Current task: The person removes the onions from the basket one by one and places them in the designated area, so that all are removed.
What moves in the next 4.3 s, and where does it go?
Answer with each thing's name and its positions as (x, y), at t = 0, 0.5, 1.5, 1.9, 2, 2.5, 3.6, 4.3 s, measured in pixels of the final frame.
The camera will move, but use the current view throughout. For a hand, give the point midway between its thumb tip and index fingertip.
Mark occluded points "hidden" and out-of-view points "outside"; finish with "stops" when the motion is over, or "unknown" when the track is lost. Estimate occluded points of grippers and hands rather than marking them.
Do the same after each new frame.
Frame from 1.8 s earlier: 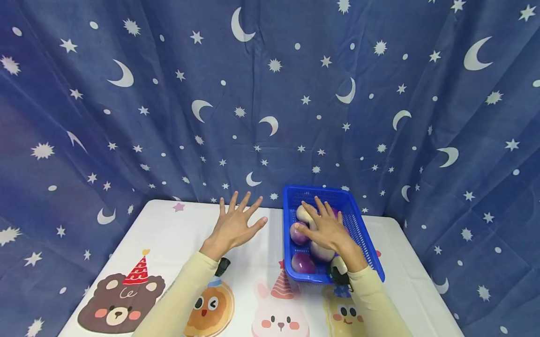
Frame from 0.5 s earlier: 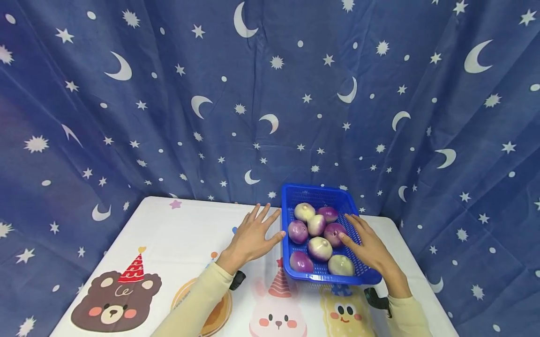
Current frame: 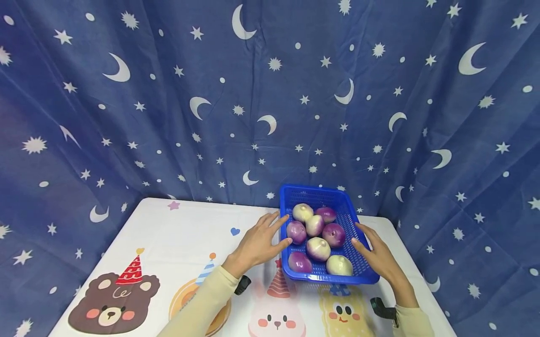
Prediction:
purple onion: (300, 262) (300, 262) (300, 262) (300, 262) (300, 262) (300, 262) (305, 264) (309, 252)
left hand: (289, 227) (292, 229) (301, 232) (302, 233) (303, 234) (313, 247) (307, 263) (309, 254)
right hand: (354, 231) (365, 233) (366, 239) stops

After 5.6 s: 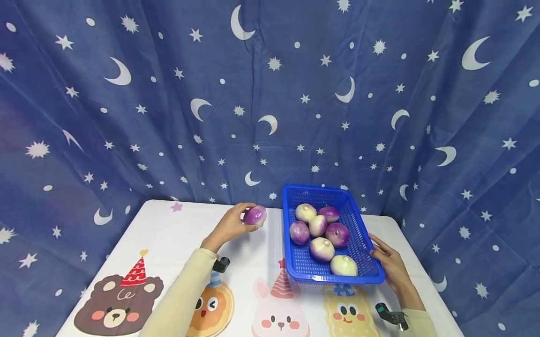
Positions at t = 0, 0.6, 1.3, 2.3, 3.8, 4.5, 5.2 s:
left hand: (256, 217) (255, 213) (256, 214) (253, 213) (293, 218) (322, 236) (337, 248)

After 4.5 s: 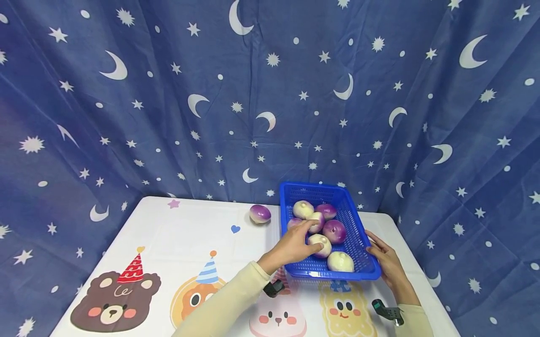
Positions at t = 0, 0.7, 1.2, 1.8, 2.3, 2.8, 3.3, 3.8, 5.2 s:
pale white onion: (340, 262) (340, 262) (340, 262) (340, 262) (340, 262) (345, 263) (344, 260) (341, 251) (308, 220)
left hand: (319, 233) (335, 245) (341, 253) (343, 254) (344, 257) (345, 262) (344, 258) (342, 249) (308, 218)

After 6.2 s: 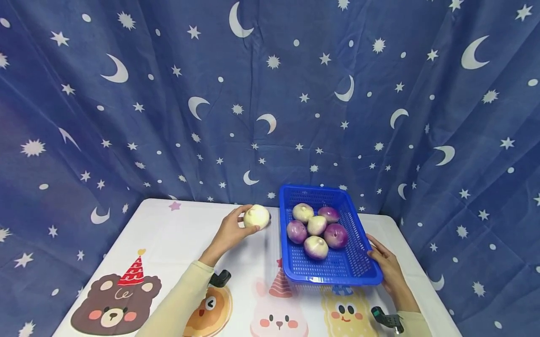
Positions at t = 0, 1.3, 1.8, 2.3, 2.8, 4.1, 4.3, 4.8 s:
pale white onion: (256, 217) (257, 235) stops
left hand: (256, 216) (256, 234) (255, 232) (248, 225) (256, 219) (305, 218) (312, 222) (318, 228)

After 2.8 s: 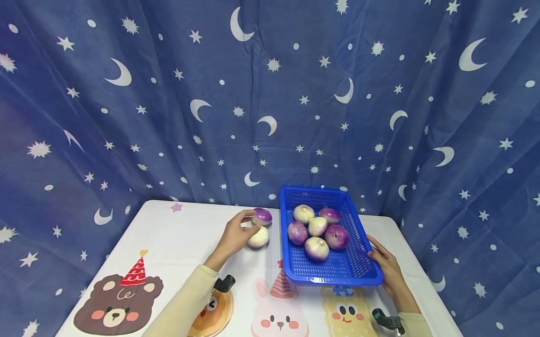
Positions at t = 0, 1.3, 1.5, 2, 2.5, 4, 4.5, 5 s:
left hand: (257, 219) (306, 218) (313, 222) (319, 228) (321, 237) (319, 254) (320, 245) (315, 236)

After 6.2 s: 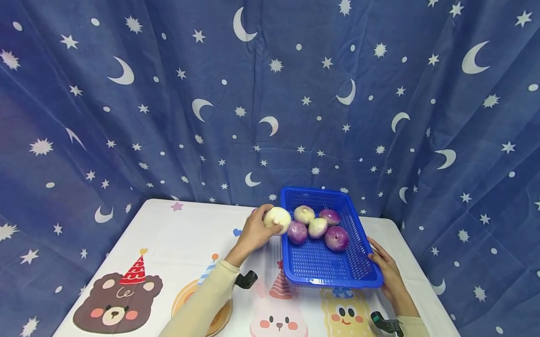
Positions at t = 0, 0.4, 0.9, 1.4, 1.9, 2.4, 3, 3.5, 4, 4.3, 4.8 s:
white onion with purple base: (277, 221) (259, 213) (243, 210) (239, 212) (240, 216) stops
left hand: (276, 216) (258, 209) (241, 205) (236, 208) (237, 211) (236, 211) (234, 207) (242, 205) (258, 203) (271, 204) (297, 206)

